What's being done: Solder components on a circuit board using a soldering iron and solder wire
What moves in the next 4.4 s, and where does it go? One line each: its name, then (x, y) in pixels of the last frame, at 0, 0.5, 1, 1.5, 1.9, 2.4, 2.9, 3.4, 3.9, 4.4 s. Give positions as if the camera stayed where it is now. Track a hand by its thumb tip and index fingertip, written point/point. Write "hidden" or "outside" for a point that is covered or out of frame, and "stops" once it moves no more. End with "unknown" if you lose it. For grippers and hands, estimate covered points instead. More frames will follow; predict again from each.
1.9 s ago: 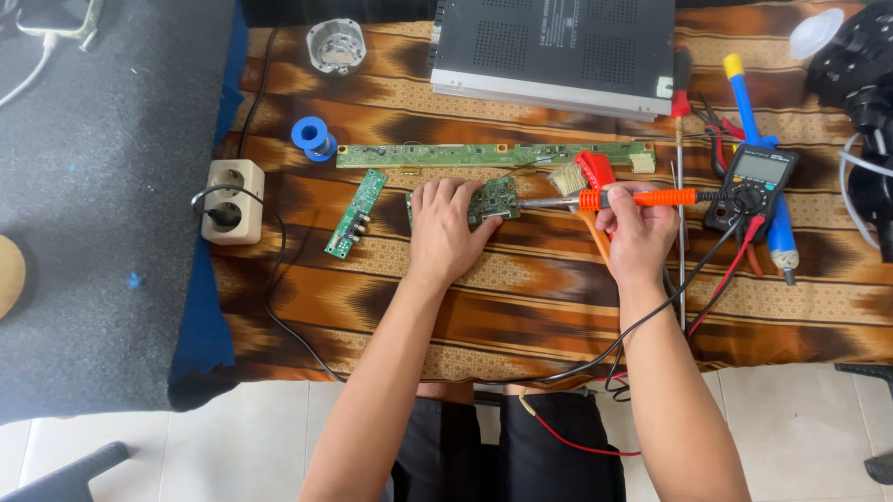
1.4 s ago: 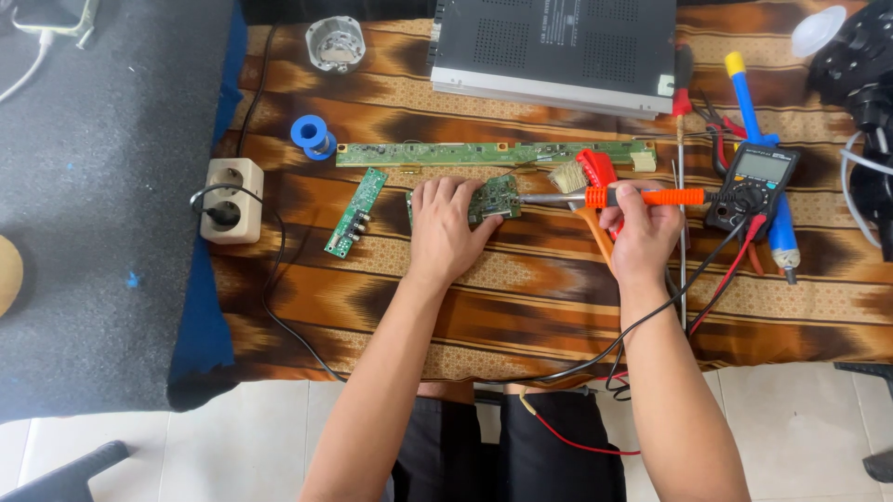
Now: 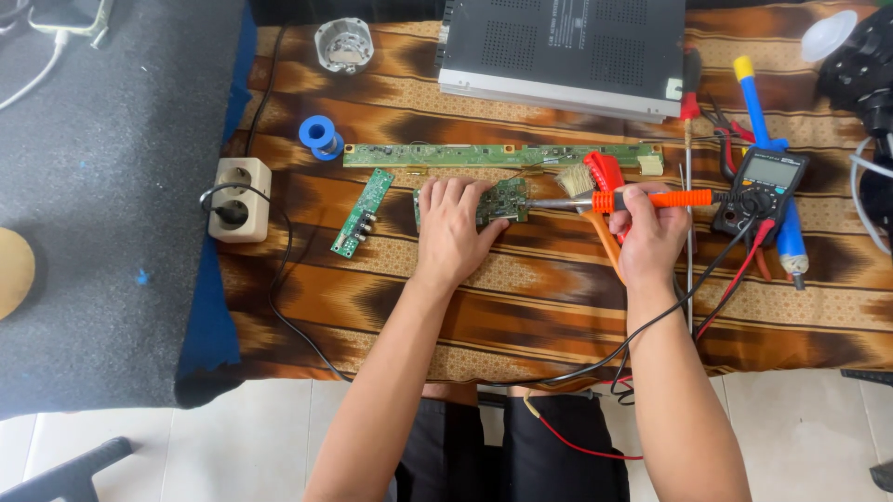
orange soldering iron: (618, 201) (618, 200) (617, 199) (618, 200) (617, 200) (616, 198) (617, 200) (616, 200) (613, 201) (691, 197)
right hand: (627, 192)/(619, 194) (627, 192)/(619, 195) (625, 190)/(618, 190) (625, 190)/(618, 191) (625, 190)/(618, 191) (626, 189)/(618, 190) (625, 192)/(617, 193) (623, 191)/(617, 191) (621, 192)/(616, 191) (698, 200)/(702, 175)

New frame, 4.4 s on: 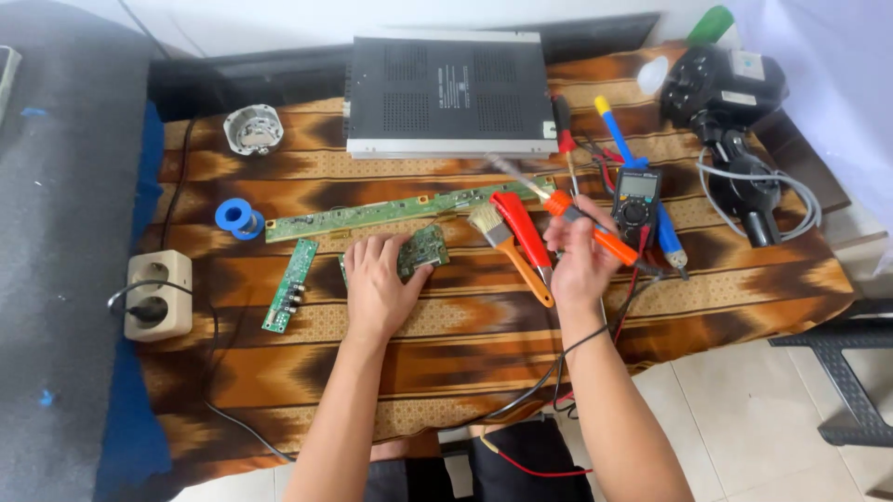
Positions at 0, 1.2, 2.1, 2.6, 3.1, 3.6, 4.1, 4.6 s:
orange soldering iron: (576, 218) (578, 133) (512, 196) (468, 211) (443, 225) (520, 258) (516, 296) (505, 308)
metal tweezers: hidden hidden hidden (384, 306) (362, 320) (386, 315) stops
left hand: (430, 274)/(407, 240) (434, 275)/(411, 239) (436, 278)/(427, 236) (401, 289)/(400, 274) (384, 300)/(380, 288) (406, 299)/(404, 293) stops
right hand: (582, 219)/(581, 197) (577, 187)/(560, 133) (469, 239)/(487, 206) (443, 256)/(450, 216) (417, 284)/(424, 226) (545, 271)/(524, 242) (528, 307)/(514, 287) (514, 314)/(503, 297)

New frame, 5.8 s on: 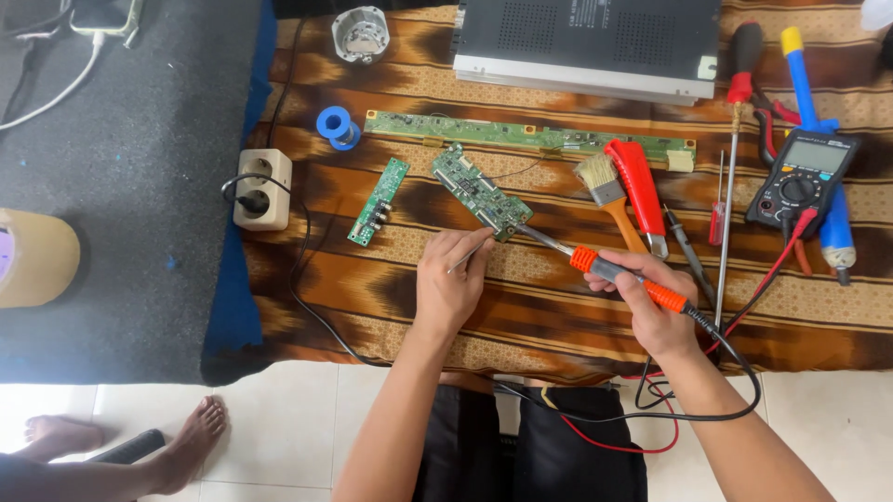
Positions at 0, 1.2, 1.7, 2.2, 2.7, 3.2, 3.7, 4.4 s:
left hand: (492, 242)/(495, 233) (491, 242)/(493, 233) (491, 243)/(493, 234) (491, 243)/(493, 234) (493, 244)/(494, 235) (487, 238)/(489, 229) (485, 225)/(484, 203) (486, 230)/(489, 208)

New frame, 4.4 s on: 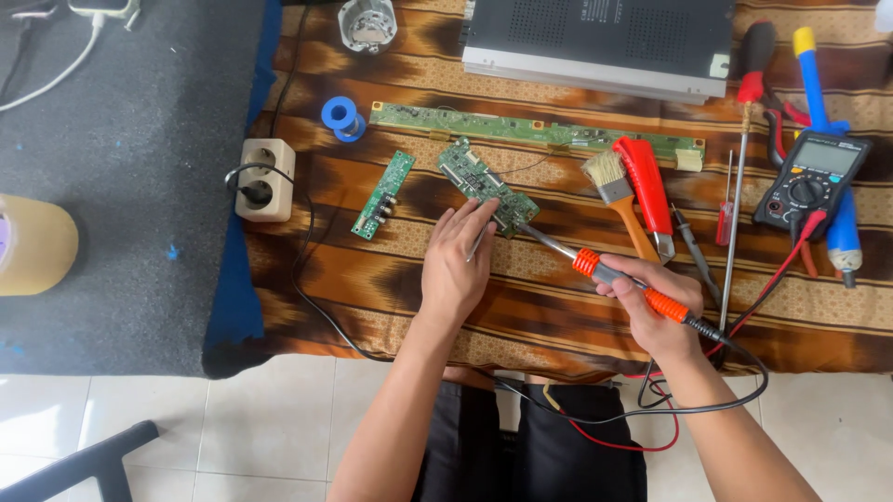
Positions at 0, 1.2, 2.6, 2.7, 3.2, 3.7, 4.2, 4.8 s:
metal tweezers: (477, 241) (478, 244) (479, 248) (479, 249) (479, 248) (479, 248) (422, 208) (440, 235)
left hand: (493, 226)/(496, 204) (493, 227)/(496, 204) (496, 240)/(502, 225) (496, 240)/(503, 225) (496, 238)/(504, 226) (497, 240)/(506, 229) (439, 219)/(429, 246) (361, 120)/(303, 94)
right hand: (615, 275)/(606, 260) (604, 291)/(598, 272) (619, 272)/(606, 261) stops

